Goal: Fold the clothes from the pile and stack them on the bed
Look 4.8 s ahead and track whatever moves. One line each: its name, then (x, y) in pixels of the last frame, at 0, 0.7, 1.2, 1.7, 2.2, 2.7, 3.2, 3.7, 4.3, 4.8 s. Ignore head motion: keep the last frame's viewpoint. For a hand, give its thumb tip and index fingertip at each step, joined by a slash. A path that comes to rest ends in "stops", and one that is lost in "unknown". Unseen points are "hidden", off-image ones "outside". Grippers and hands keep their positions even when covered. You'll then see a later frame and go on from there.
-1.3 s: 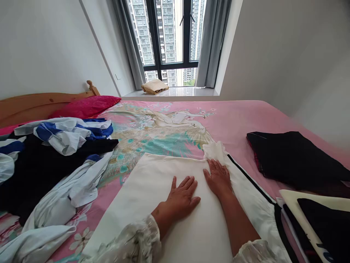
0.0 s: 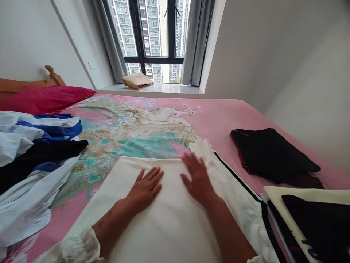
white T-shirt with black trim: (172, 219) (168, 210) (164, 225) (161, 229) outside outside outside outside outside outside
left hand: (159, 182)/(163, 170) (144, 174)/(144, 160) (149, 173)/(150, 161) unknown
right hand: (182, 175)/(180, 160) (200, 169)/(207, 159) (188, 176)/(194, 166) (219, 199)/(228, 186) (209, 262)/(219, 229) outside outside outside outside outside

